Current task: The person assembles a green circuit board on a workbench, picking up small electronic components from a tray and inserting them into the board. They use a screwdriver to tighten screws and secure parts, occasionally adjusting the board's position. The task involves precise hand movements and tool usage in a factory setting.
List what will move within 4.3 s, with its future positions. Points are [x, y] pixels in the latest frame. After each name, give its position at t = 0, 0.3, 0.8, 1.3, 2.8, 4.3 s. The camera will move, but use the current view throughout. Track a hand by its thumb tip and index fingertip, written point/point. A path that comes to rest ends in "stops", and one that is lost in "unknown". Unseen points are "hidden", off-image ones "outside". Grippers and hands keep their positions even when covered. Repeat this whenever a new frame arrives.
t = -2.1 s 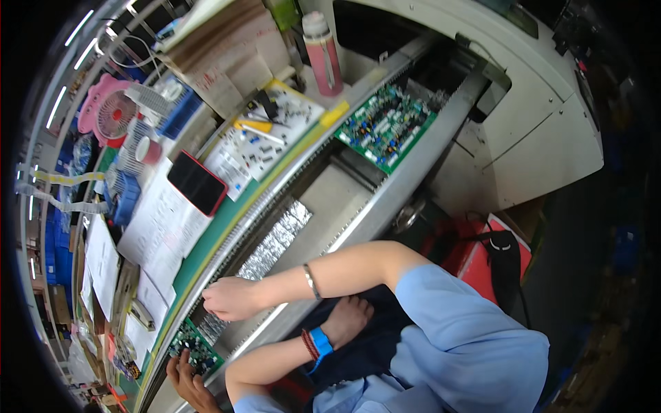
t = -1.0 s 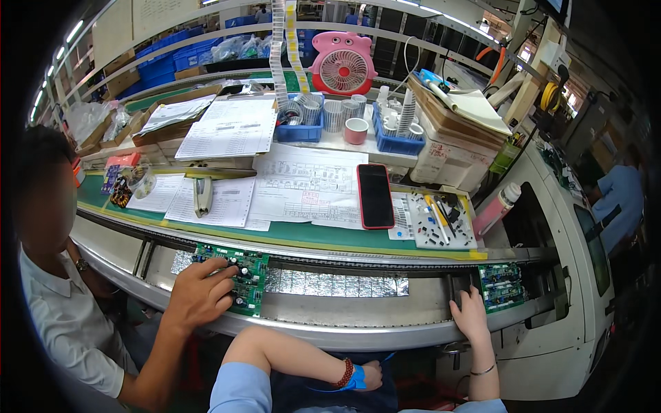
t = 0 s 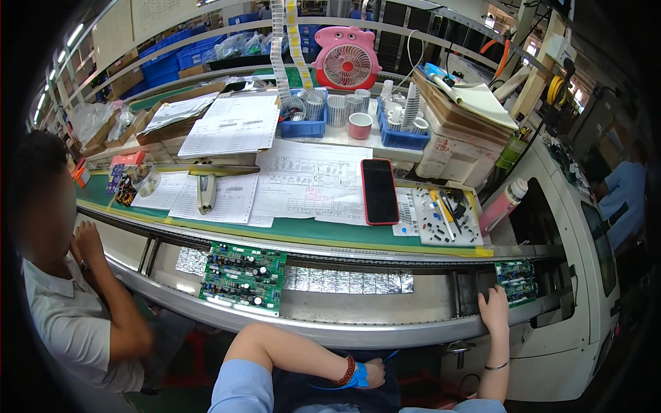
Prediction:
green circuit board: [516, 282] [525, 280] [538, 278] [548, 275] hidden hidden
right hand: [481, 296]/[490, 292] [494, 293]/[501, 290] [515, 286]/[521, 285] [530, 271]/[533, 275] [372, 253]/[364, 243] [348, 246]/[347, 245]

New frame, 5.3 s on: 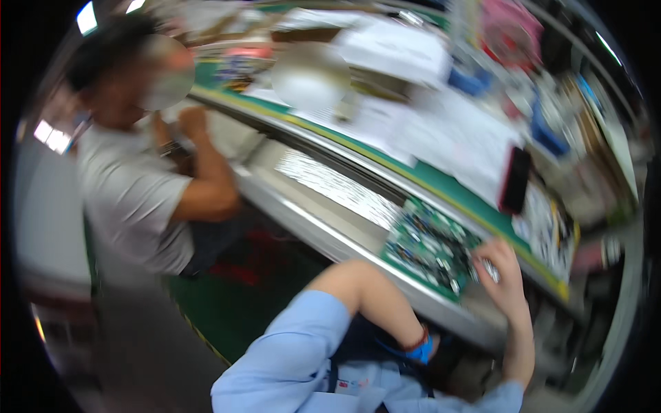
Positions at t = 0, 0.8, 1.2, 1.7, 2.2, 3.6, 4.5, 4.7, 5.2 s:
green circuit board: [432, 248] [466, 258] [474, 261] [474, 261] [480, 267] [439, 252] [413, 236] [416, 238] [414, 231]
left hand: [433, 350]/[435, 347] [405, 362]/[409, 358] [404, 363]/[408, 360] [403, 364]/[407, 360] [401, 364]/[406, 361] [407, 361]/[406, 357] [406, 357]/[406, 353] [408, 359]/[409, 355] [540, 279]/[542, 282]
right hand: [476, 267]/[477, 259] [477, 304]/[479, 293] [498, 282]/[503, 275] [491, 298]/[493, 287] [484, 318]/[486, 307] [469, 288]/[469, 278] [446, 275]/[443, 259] [445, 275]/[444, 259] [439, 272]/[440, 255]

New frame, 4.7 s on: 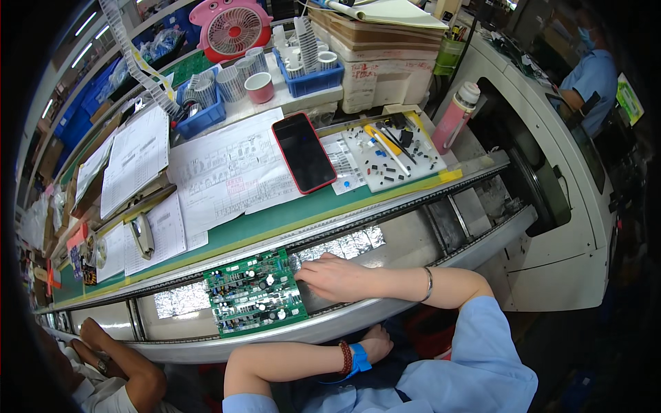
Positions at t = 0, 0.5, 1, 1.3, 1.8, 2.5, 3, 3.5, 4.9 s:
green circuit board: [255, 292] [251, 287] [232, 294] [221, 299] [261, 293] [260, 294] [264, 290] [256, 293] [257, 294]
clipboard with papers: [135, 160] [135, 160] [135, 160] [135, 160] [135, 160] [135, 160] [135, 160] [134, 154] [97, 173]
small electronic component: hidden hidden [349, 145] [348, 145] [268, 260] [268, 290] [268, 291] hidden hidden
left hand: [382, 349]/[380, 346] [370, 233]/[376, 232] [347, 146]/[339, 145] [345, 144]/[339, 140] [261, 271]/[265, 259] [264, 295]/[264, 292] [262, 296]/[258, 293] [143, 180]/[151, 178] [138, 183]/[136, 175]
right hand: [313, 288]/[299, 279] [308, 289]/[295, 278] [299, 289]/[282, 279] [298, 288]/[280, 279] [309, 282]/[298, 276] [316, 279]/[306, 274] [317, 280]/[308, 273] [321, 285]/[312, 277] [325, 289]/[311, 279]

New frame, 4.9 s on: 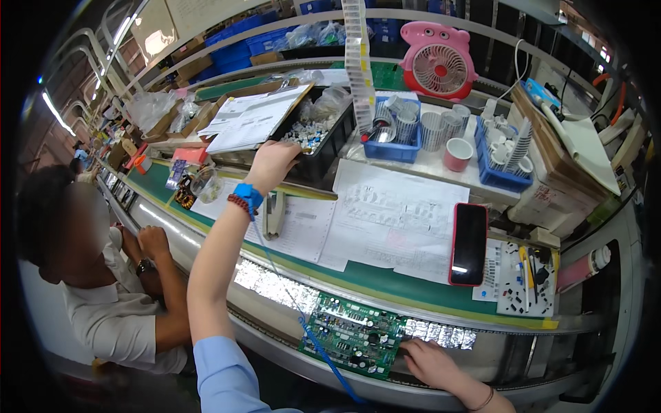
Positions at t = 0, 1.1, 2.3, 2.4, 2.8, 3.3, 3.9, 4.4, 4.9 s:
small white connector: hidden hidden hidden [299, 155] [303, 147] [281, 225] [361, 340] [362, 340] hidden
left hand: [294, 164]/[296, 155] [289, 158]/[294, 156] [288, 159]/[289, 158] [291, 157]/[291, 154] [297, 147]/[300, 145] [246, 232]/[254, 216] [356, 341]/[359, 339] [358, 340]/[361, 337] outside/[377, 409]
right hand: [405, 360]/[401, 346] [410, 359]/[405, 348] [408, 364]/[404, 352] [409, 363]/[404, 351] [409, 359]/[403, 347] [414, 348]/[408, 337] stops

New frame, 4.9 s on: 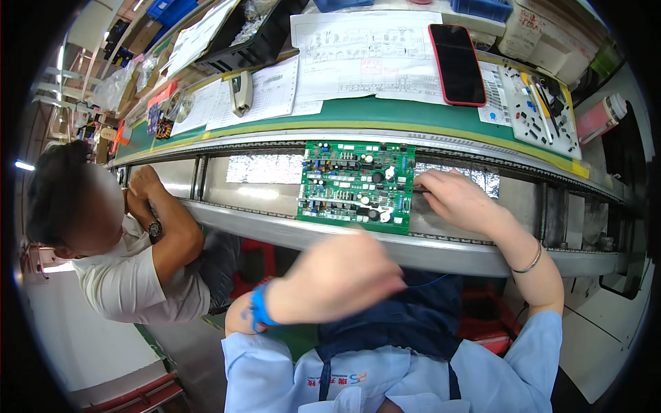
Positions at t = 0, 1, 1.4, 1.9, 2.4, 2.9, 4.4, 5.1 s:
green circuit board: [356, 186] [369, 190] [362, 190] [364, 189] [373, 189] [383, 191] [377, 192] [382, 188]
left hand: [395, 285]/[393, 273] [436, 309]/[439, 302] [436, 309]/[437, 303] [436, 307]/[437, 301] [433, 308]/[435, 302] [432, 310]/[433, 304] [437, 308]/[439, 300] [440, 287]/[443, 281]
right hand: [431, 197]/[422, 186] [446, 197]/[437, 193] [441, 200]/[430, 193] [443, 190]/[431, 178] [395, 216]/[380, 191] [471, 172]/[467, 168] [451, 194]/[444, 191] [466, 192]/[446, 186]

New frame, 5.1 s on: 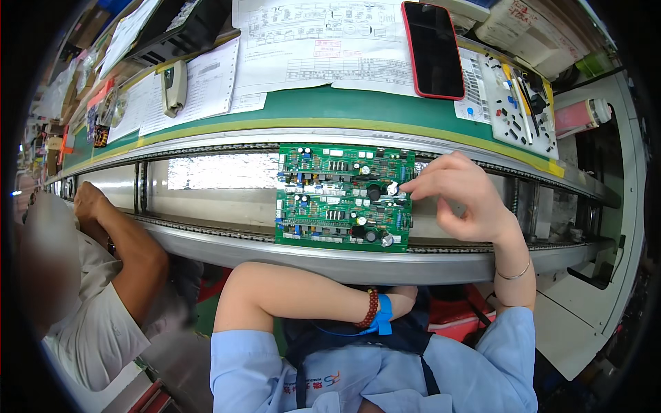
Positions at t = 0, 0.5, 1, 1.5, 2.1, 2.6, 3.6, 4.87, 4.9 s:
green circuit board: [345, 197] [356, 197] [369, 197] [377, 199] [374, 198] [378, 196] [393, 196] [399, 198] [399, 198]
left hand: [406, 278]/[408, 273] [404, 281]/[405, 278] [405, 280]/[407, 275] [402, 293]/[403, 284] [401, 301]/[400, 295] [397, 313]/[413, 304] [338, 262]/[352, 249] [352, 236]/[363, 221] [352, 237]/[363, 221]
right hand: [442, 201]/[421, 195] [434, 213]/[415, 205] [467, 189]/[451, 177] [465, 202]/[451, 198] [461, 203]/[447, 200] [464, 198]/[449, 198] [480, 195]/[465, 197] [478, 194]/[475, 202] [477, 194]/[476, 203]

